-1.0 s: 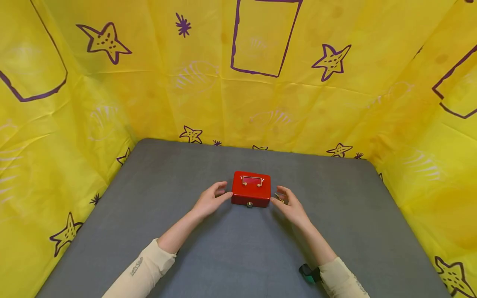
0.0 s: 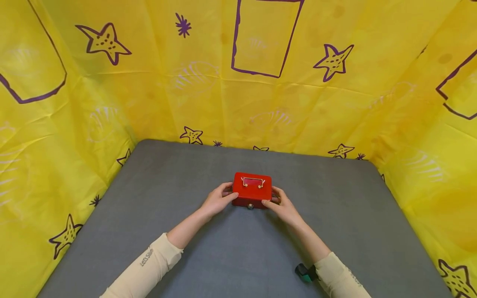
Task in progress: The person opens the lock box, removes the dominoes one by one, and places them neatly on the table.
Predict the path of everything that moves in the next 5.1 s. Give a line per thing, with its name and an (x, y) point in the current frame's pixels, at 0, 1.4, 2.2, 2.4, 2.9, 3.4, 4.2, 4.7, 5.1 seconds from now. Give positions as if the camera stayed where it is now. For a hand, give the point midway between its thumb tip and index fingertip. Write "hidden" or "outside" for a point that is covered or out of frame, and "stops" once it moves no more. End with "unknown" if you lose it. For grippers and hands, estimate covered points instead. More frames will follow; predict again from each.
right hand: (265, 195) (261, 197) (261, 197) (261, 196) (261, 195) (261, 195) (261, 194) (263, 193) (277, 192)

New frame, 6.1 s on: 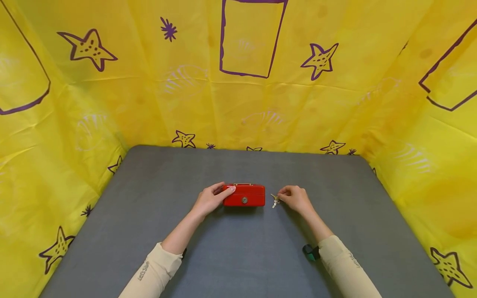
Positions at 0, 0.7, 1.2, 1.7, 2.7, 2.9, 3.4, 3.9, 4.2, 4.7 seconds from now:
small silver keys on a ring: (275, 200) (273, 202) (273, 202) (273, 202) (274, 198) (270, 199) (256, 203) (249, 204) (247, 203) (244, 203)
right hand: (277, 197) (276, 199) (274, 201) (275, 202) (275, 201) (271, 203) (257, 208) (249, 207) (247, 205) (242, 201)

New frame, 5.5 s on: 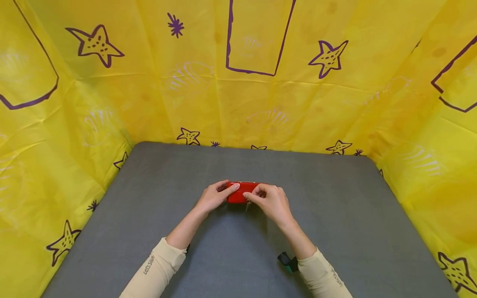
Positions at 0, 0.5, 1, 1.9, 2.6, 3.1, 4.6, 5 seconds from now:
red metal lock box: (247, 193) (247, 192) (247, 193) (247, 193) (248, 193) (248, 194) (247, 205) (247, 207)
small silver keys on a ring: (247, 201) (247, 200) (248, 200) (247, 200) (248, 200) (248, 201) (247, 225) (247, 229)
left hand: (230, 185) (231, 184) (230, 184) (230, 184) (230, 184) (230, 185) (229, 200) (229, 204)
right hand: (245, 199) (247, 201) (246, 202) (247, 202) (260, 189) (263, 192) (261, 208) (261, 211)

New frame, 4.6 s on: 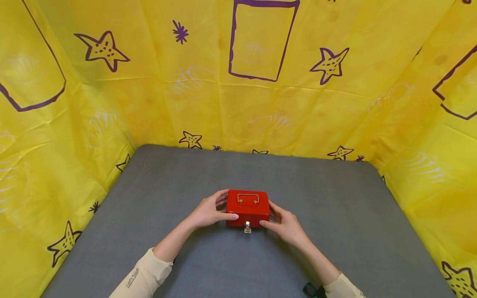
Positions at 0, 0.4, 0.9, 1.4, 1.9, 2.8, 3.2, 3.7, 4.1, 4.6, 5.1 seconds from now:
right hand: (261, 212) (262, 215) (261, 215) (261, 215) (262, 214) (259, 211) (259, 211) (259, 211) (259, 211) (259, 209) (260, 202)

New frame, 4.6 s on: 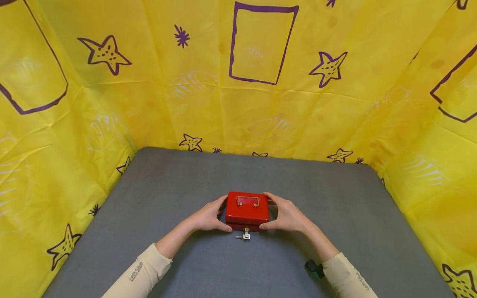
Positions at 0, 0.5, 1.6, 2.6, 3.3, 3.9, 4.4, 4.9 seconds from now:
right hand: (259, 210) (261, 203) (262, 190) (261, 180) (261, 178) (264, 182) (266, 194) (264, 206)

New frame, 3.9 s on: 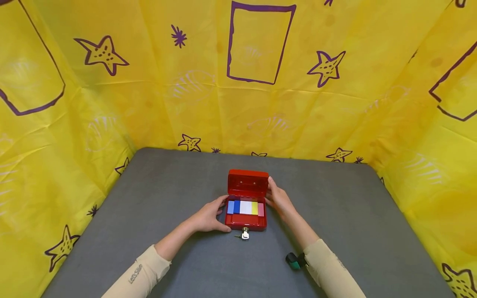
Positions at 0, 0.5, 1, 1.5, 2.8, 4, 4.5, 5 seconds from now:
left hand: (227, 214) (227, 214) (227, 214) (227, 214) (236, 206) (261, 215) (262, 219) (262, 223)
right hand: (263, 182) (264, 194) (262, 206) stops

